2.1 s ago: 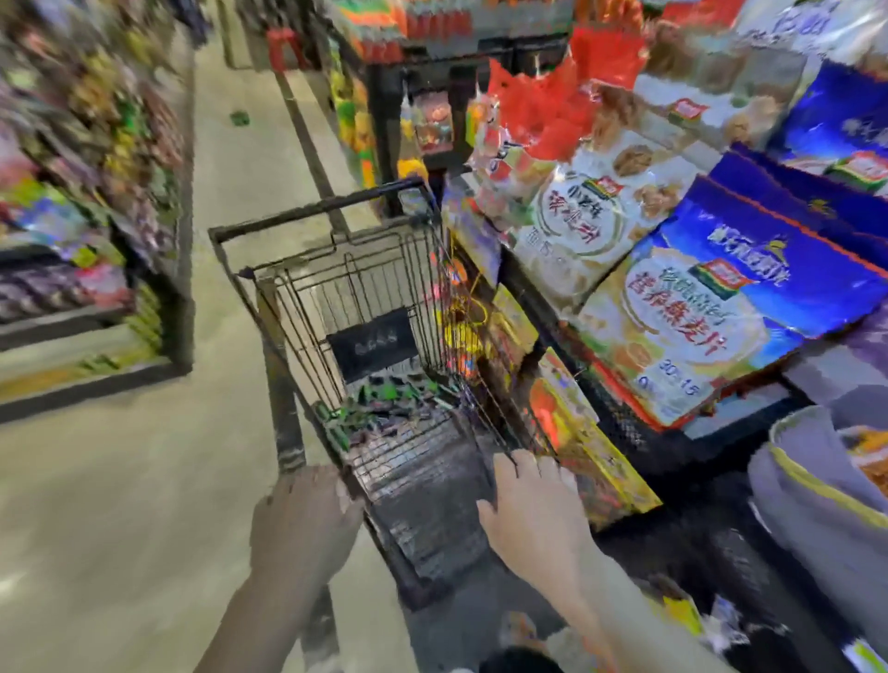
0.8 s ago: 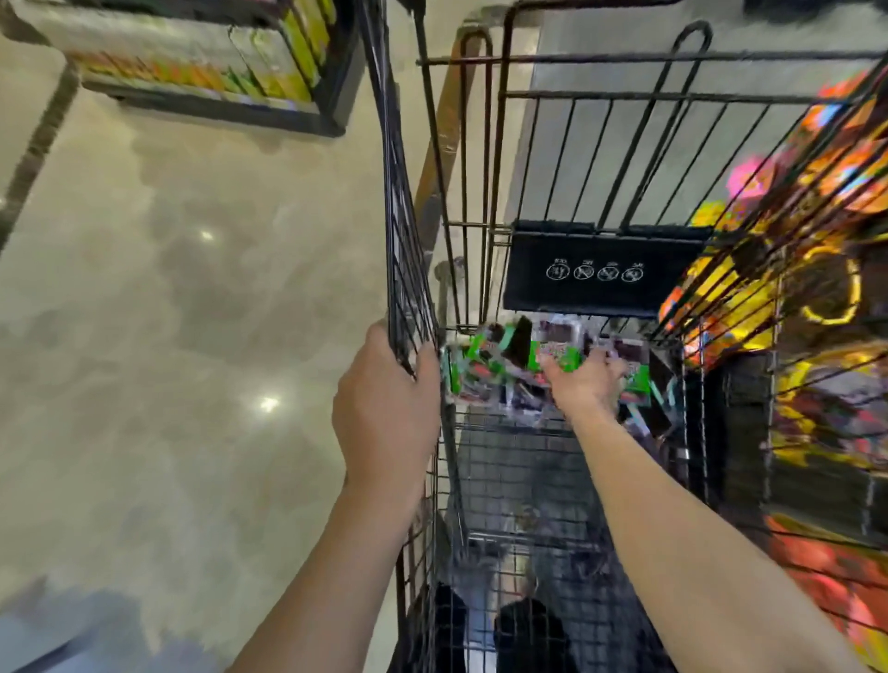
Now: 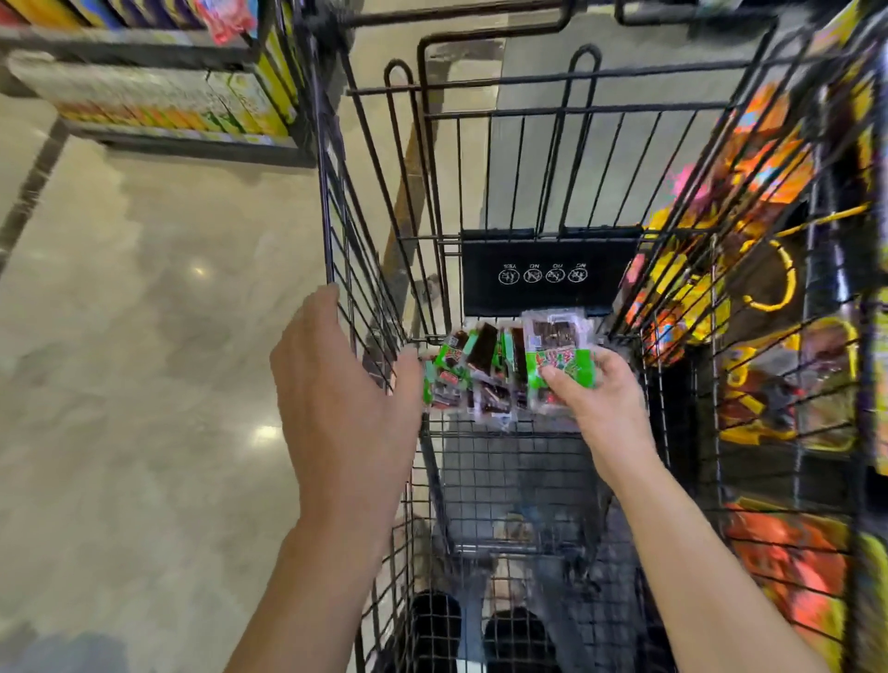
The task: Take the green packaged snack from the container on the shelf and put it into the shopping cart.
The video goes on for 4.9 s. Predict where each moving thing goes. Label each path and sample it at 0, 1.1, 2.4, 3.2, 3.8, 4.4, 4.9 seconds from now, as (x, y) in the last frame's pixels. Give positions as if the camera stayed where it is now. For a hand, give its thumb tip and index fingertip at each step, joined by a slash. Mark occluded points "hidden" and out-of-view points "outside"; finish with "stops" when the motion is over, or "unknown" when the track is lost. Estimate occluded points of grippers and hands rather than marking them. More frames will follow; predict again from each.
bunch of green snack packets: (558, 361) (502, 400) (529, 416) (522, 414) (529, 415) (527, 412) (517, 412)
bunch of green snack packets: hidden hidden hidden hidden (604, 371) (604, 372) (598, 398)
left hand: (407, 342)/(335, 287) (519, 388)/(512, 378) (557, 391)/(541, 376) (539, 406)/(522, 383) (543, 407)/(522, 384) (542, 402)/(510, 379) (538, 403)/(503, 373)
right hand: (541, 367)/(566, 351) (578, 381)/(613, 380) (583, 389)/(569, 362) (572, 392)/(580, 375) (547, 416)/(556, 398) (604, 387)/(613, 356) (611, 383)/(617, 365)

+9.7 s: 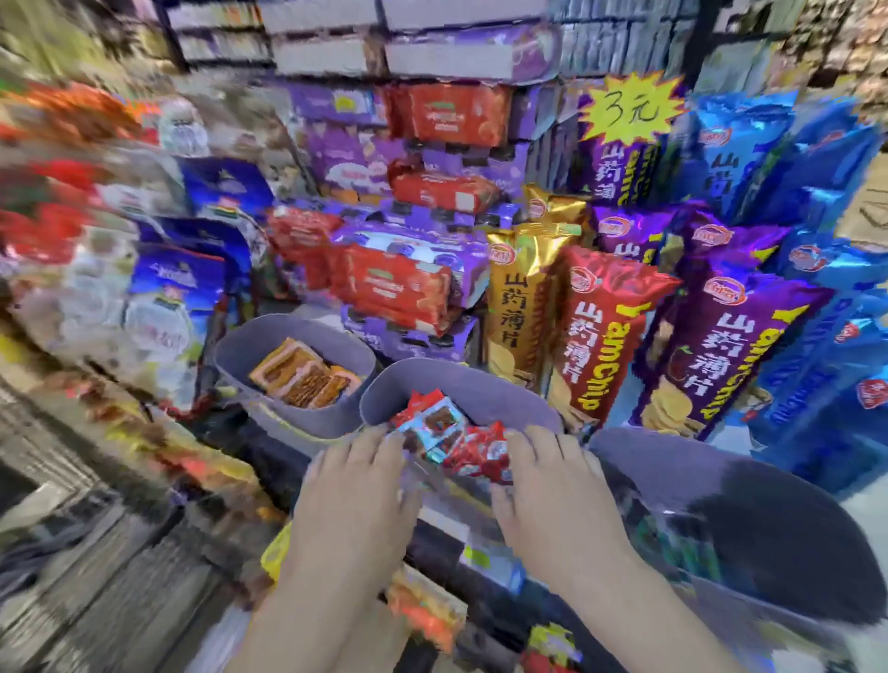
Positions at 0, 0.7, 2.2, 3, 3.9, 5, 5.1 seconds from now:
bunch of green snack packets: hidden hidden hidden (20, 529) outside outside outside
left hand: (420, 474)/(404, 426) outside outside outside outside outside outside
right hand: (488, 478)/(503, 425) (1, 647)/(27, 574) outside (7, 536)/(23, 522) outside (42, 532)/(46, 523) (22, 527)/(32, 522)

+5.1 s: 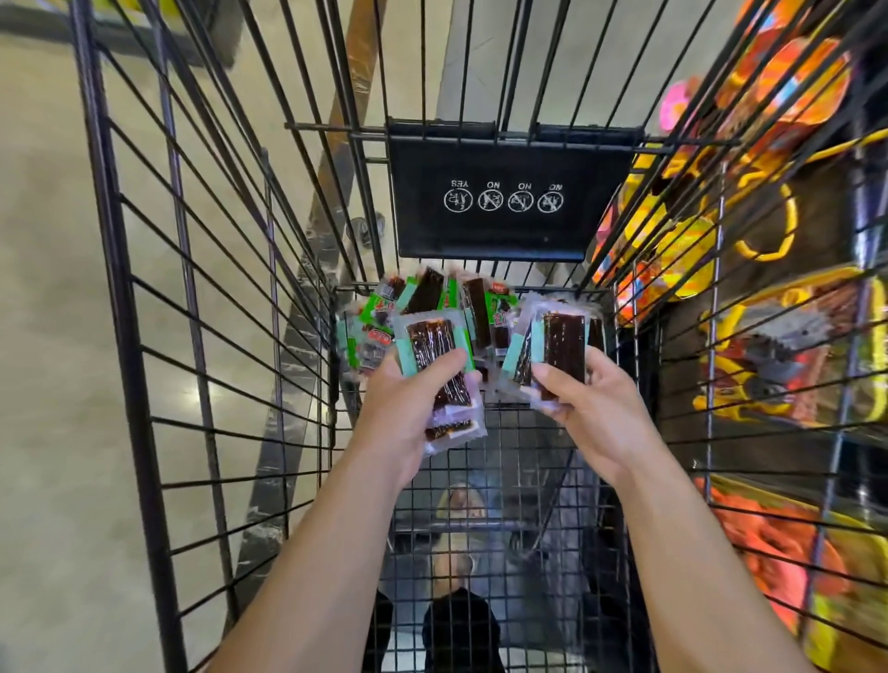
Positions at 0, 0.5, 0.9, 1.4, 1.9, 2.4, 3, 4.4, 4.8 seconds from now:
bunch of green snack packets: (438, 375) (464, 383) (463, 381) (463, 381) (495, 375) (471, 384) (471, 383) hidden hidden
bunch of green snack packets: hidden hidden hidden hidden hidden (554, 345) (570, 321) hidden hidden
left hand: (465, 356)/(451, 344) (486, 367)/(469, 347) (481, 369)/(459, 349) (482, 367)/(459, 350) (502, 357)/(489, 345) (483, 370)/(467, 357) (481, 366)/(464, 352) unknown
right hand: (531, 369)/(539, 350) (486, 386)/(494, 346) (543, 352)/(595, 331) (599, 345)/(601, 330) (529, 369)/(522, 348) (514, 381)/(556, 339) (583, 343)/(570, 332) unknown

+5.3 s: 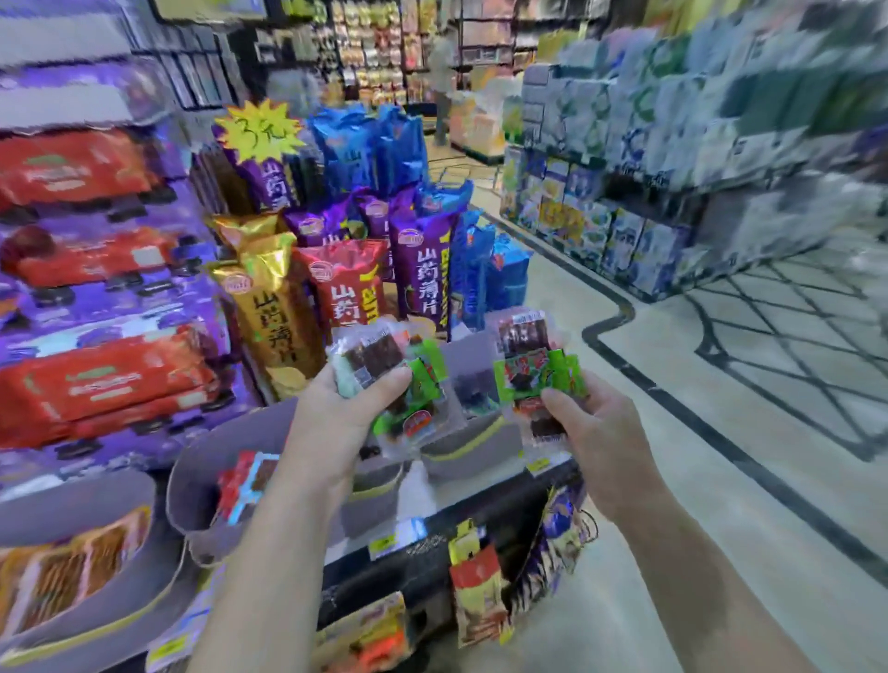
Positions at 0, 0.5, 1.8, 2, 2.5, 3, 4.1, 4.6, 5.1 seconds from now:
bunch of green snack packets: (394, 386) (446, 315) (473, 395) (472, 390) (472, 390) hidden hidden hidden hidden
bunch of green snack packets: (534, 376) (513, 331) (484, 393) (490, 394) (490, 394) hidden hidden hidden hidden
left hand: (415, 376)/(394, 358) (450, 334)/(437, 331) (456, 417)/(427, 406) (448, 391)/(424, 376) (392, 392)/(360, 385) outside unknown
right hand: (546, 392)/(532, 382) (524, 345)/(519, 338) (491, 406)/(482, 382) (491, 385)/(489, 368) (441, 366)/(430, 337) (283, 633)/(255, 575) unknown

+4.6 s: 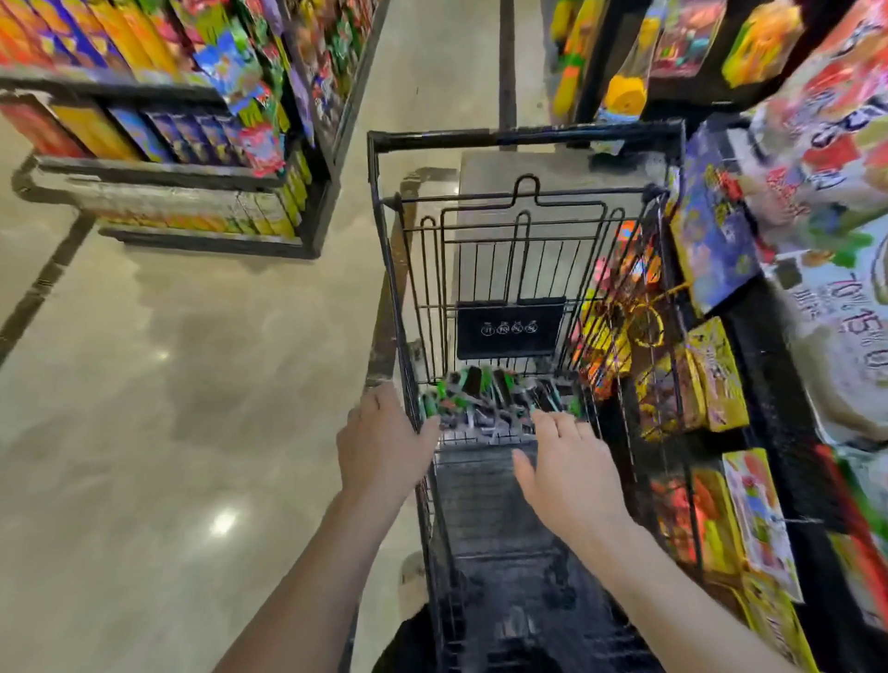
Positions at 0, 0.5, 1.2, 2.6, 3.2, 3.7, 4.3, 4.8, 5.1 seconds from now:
bunch of green snack packets: hidden hidden (515, 384) (490, 416) (489, 411) (494, 409) (504, 419) stops
left hand: (432, 410)/(387, 377) (423, 371)/(397, 360) (420, 376)/(404, 359) (505, 403)/(496, 404) (502, 398)/(494, 398) (502, 387)/(498, 393) (516, 409)/(502, 406) (508, 414)/(495, 411) (508, 412)/(496, 408)
right hand: (514, 445)/(535, 411) (494, 398)/(519, 393) (517, 392)/(520, 390) (541, 397)/(553, 394) (553, 408)/(560, 395) (550, 409)/(545, 400) (534, 409)/(535, 404) (555, 408)/(564, 396) (570, 407)/(565, 397)

